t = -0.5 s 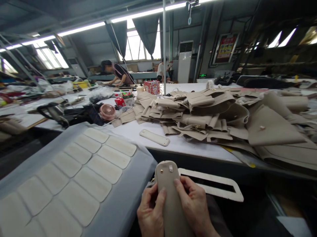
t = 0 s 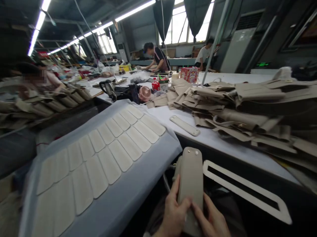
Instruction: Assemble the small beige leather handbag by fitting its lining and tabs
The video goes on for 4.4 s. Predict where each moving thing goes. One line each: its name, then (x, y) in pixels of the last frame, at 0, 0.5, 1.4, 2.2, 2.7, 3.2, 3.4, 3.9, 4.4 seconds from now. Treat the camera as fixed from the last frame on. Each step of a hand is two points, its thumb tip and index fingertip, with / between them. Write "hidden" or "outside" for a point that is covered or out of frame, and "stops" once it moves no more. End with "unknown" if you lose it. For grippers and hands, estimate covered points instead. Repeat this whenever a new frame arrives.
beige leather handbag with studded base: (191, 188) (183, 201) (193, 186) (204, 190) (204, 184) (202, 185) (204, 192) (199, 188) (197, 189)
left hand: (190, 199)/(180, 177) (179, 222)/(169, 186) (186, 168)/(174, 153) (200, 167)/(198, 156) (199, 167)/(196, 159) (193, 163)/(191, 156) (187, 157)/(193, 156) (190, 157)/(190, 155) (194, 158)/(190, 155)

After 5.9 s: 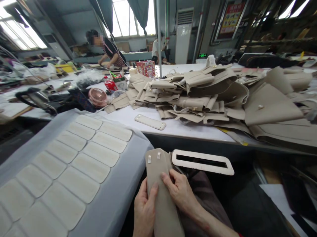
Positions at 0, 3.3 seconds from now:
left hand: (157, 182)/(155, 174) (171, 137)/(169, 132)
right hand: (163, 172)/(170, 184) outside/(262, 13)

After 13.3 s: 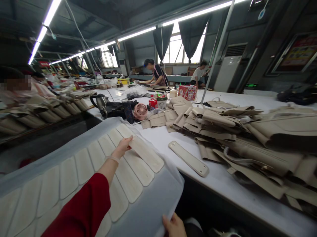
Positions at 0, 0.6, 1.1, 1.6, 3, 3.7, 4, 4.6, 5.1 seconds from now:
bag lining with white oblong base: (145, 151) (137, 142) (260, 202) outside outside outside outside outside outside
left hand: (135, 138)/(136, 141) (130, 137)/(131, 135) outside/(267, 227) outside/(282, 231) outside/(229, 232) unknown
right hand: (162, 213)/(162, 215) (161, 219)/(160, 214) outside/(307, 211) outside outside outside outside outside outside

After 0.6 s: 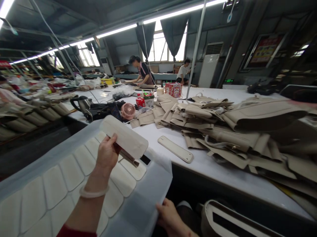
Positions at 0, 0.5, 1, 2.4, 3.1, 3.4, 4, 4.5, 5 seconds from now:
beige leather handbag shell with open base: (233, 223) (233, 223) (233, 223) outside outside outside outside outside outside
bag lining with white oblong base: (125, 138) (217, 165) (292, 208) outside (252, 235) (257, 236) outside outside outside
left hand: (118, 135)/(118, 133) (234, 196)/(221, 181) (242, 203)/(236, 185) (203, 206)/(209, 200) unknown
right hand: (153, 202)/(153, 199) (233, 206)/(243, 165) outside outside/(263, 228) outside/(248, 221) outside/(236, 212) outside (232, 226)/(226, 217) (229, 224)/(224, 214)

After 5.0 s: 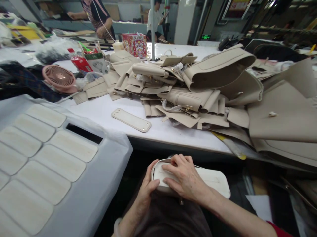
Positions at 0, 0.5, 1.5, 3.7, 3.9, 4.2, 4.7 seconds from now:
left hand: (158, 180)/(157, 161) (156, 193)/(158, 159) (152, 168)/(155, 160) (152, 167)/(162, 169) (151, 167)/(162, 169) (149, 165)/(163, 166) (150, 166)/(160, 162)

